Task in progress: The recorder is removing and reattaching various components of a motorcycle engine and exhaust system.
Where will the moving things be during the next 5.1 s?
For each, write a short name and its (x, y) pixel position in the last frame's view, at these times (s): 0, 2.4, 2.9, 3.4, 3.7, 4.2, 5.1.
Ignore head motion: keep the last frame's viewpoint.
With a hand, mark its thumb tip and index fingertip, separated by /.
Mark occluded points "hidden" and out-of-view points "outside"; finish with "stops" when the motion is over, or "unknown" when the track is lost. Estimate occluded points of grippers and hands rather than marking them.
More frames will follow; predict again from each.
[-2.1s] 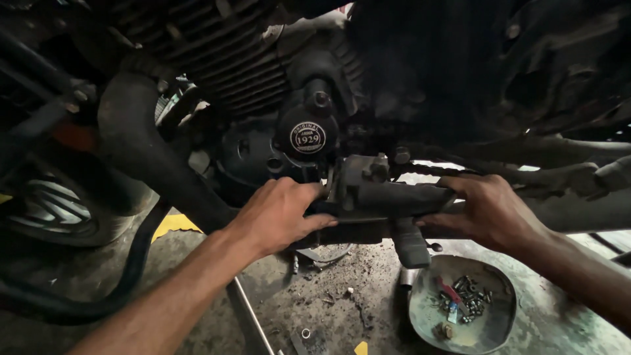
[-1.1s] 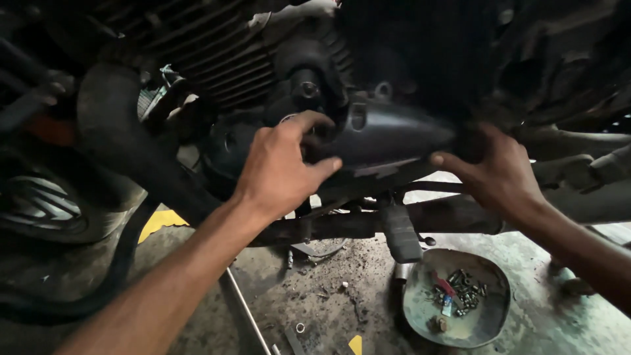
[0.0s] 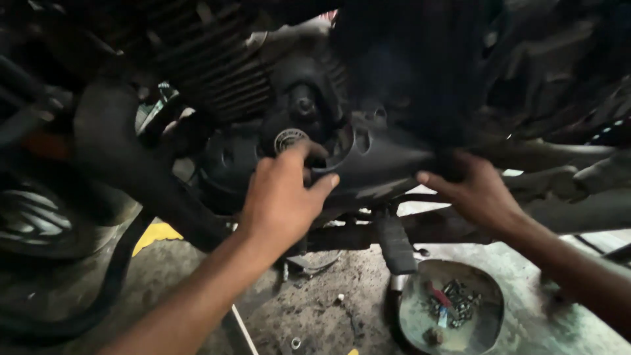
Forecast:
black engine side cover: (380, 163) (375, 178) (375, 177) (349, 188) (354, 193) (372, 172) (367, 184)
right hand: (421, 181)/(448, 156) (411, 209)/(403, 152) (419, 201)/(407, 155) (424, 209)/(416, 161) (416, 212)/(395, 152) (406, 189)/(413, 132) (397, 217)/(406, 146)

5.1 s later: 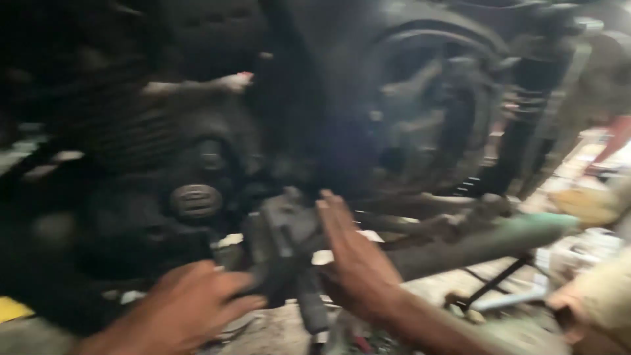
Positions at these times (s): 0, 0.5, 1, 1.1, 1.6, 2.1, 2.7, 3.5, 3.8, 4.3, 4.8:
black engine side cover: (286, 242) (280, 241) (283, 244) (279, 243) (280, 233) (272, 238) (265, 238) (276, 229) (272, 228) (251, 236) (243, 227)
left hand: (259, 303)/(244, 295) (248, 303)/(236, 300) (247, 303)/(242, 286) (238, 304)/(223, 292) (229, 284)/(216, 274) (220, 295)/(201, 280) (219, 292)/(204, 292) (240, 285)/(216, 289) (236, 279)/(207, 285) (240, 287)/(206, 279) (232, 274)/(222, 249)
right hand: (316, 273)/(322, 203) (321, 271)/(323, 199) (325, 274)/(323, 203) (324, 272)/(322, 204) (324, 274)/(321, 201) (321, 264)/(318, 202) (319, 293)/(305, 206) (322, 302)/(311, 199) (268, 220)/(272, 126) (229, 221)/(233, 137) (242, 190)/(231, 156)

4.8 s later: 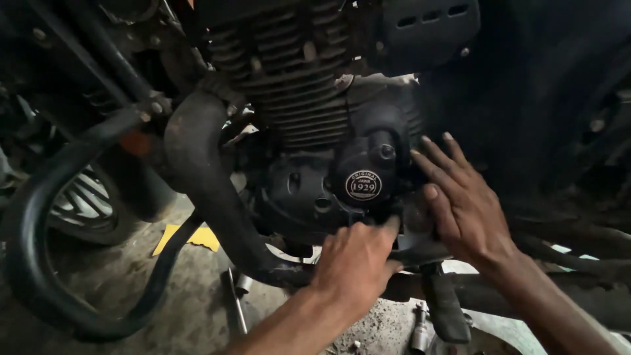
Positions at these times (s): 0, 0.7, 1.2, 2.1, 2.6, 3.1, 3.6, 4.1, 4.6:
black engine side cover: (419, 227) (410, 242) (418, 231) (448, 227) (448, 228) (461, 231) (445, 231) (428, 234) (407, 234)
left hand: (400, 268)/(392, 241) (398, 281)/(393, 235) (391, 274)/(397, 240) (402, 269)/(400, 228) (406, 265)/(406, 224) (413, 256)/(397, 232) (397, 246)/(370, 238) (394, 259)/(357, 228) (382, 260)/(360, 237)
right hand: (428, 190)/(419, 153) (404, 231)/(422, 164) (408, 231)/(434, 144) (419, 211)/(433, 129) (455, 297)/(458, 209) (479, 261)/(510, 201) (447, 354)/(444, 330) outside (373, 336)/(384, 310)

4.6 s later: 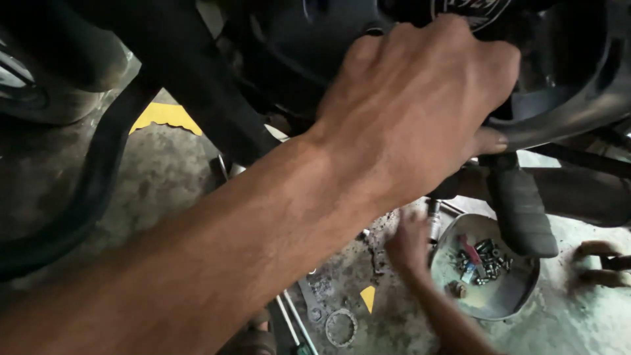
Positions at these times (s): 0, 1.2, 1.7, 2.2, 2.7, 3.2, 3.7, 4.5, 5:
black engine side cover: (582, 84) outside outside outside outside outside outside outside outside
sliding T-handle socket wrench: (434, 215) hidden outside outside hidden hidden hidden hidden hidden
left hand: (501, 138)/(461, 99) (539, 134)/(472, 109) (540, 162)/(476, 127) (544, 161)/(480, 134) (546, 156)/(484, 133) (557, 144)/(489, 119) (553, 144)/(481, 118) (549, 137)/(482, 120) (544, 152)/(483, 122)

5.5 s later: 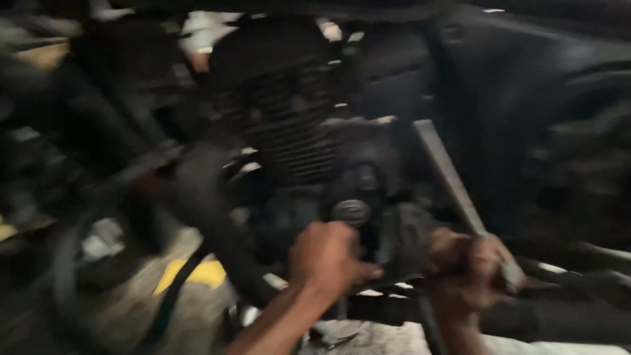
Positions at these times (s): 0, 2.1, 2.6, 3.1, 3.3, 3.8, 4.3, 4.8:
black engine side cover: (409, 247) (434, 263) (431, 259) (434, 265) (428, 266) (425, 255) stops
sliding T-handle socket wrench: (478, 242) hidden hidden hidden outside stops
left hand: (379, 278)/(351, 266) (377, 295)/(369, 284) (376, 294)/(372, 283) (376, 299)/(369, 290) (374, 296)/(369, 285) (374, 286)/(373, 272) (372, 283)/(369, 272) (362, 293)/(360, 269)

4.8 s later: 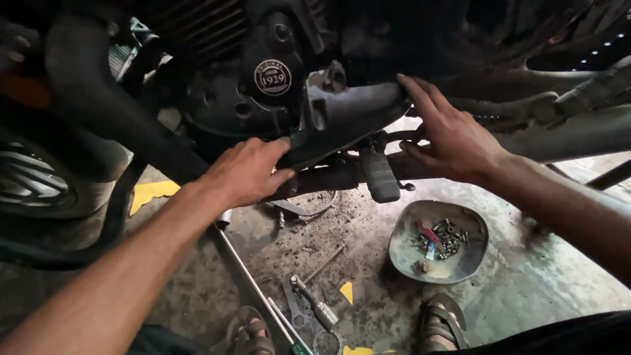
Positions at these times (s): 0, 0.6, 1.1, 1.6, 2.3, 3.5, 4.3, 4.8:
metal tray of bolts: (438, 242) (438, 242) (442, 239) (368, 280) (366, 291) (366, 291) (365, 285) (418, 249)
right hand: (402, 149)/(402, 75) (465, 190)/(466, 195) (394, 272)/(394, 270) (329, 324)/(329, 319) (358, 316)/(348, 300) (367, 297)/(374, 277) (327, 353)/(324, 321) (383, 301)/(382, 274)

